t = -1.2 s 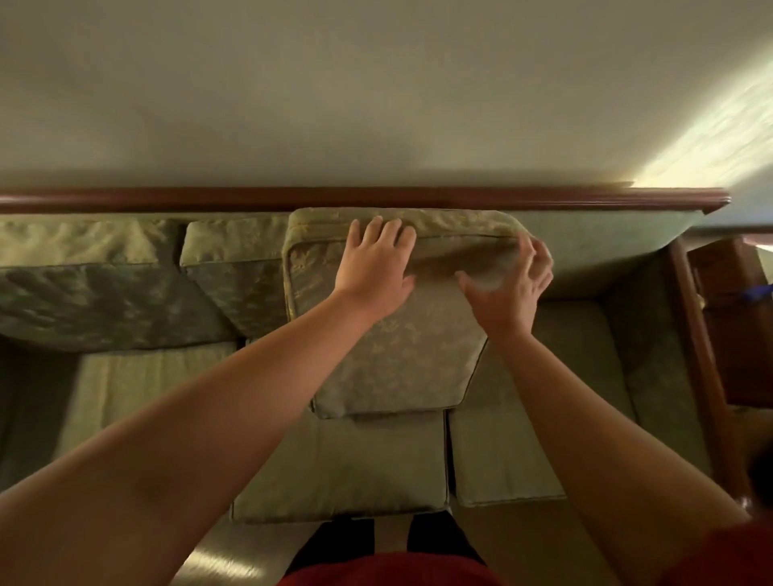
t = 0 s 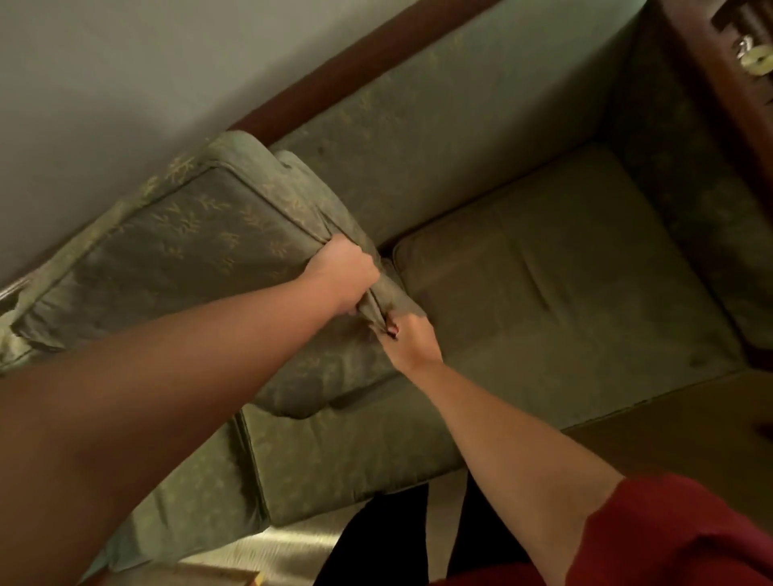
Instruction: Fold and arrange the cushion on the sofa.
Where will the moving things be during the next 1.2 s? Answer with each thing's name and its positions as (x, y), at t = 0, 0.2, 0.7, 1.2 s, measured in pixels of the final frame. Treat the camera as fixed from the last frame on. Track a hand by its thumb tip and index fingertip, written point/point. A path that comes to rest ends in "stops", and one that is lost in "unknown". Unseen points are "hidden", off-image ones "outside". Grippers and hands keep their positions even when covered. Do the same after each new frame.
green leaf-patterned cushion: (230, 272) (211, 292) (263, 377) (493, 254)
left hand: (360, 302)/(359, 278) (339, 327)/(329, 302) (314, 396)/(274, 366) (492, 299)/(455, 257)
right hand: (372, 328)/(387, 335) (354, 364)/(397, 316) (341, 397)/(387, 346) (567, 236)/(593, 178)

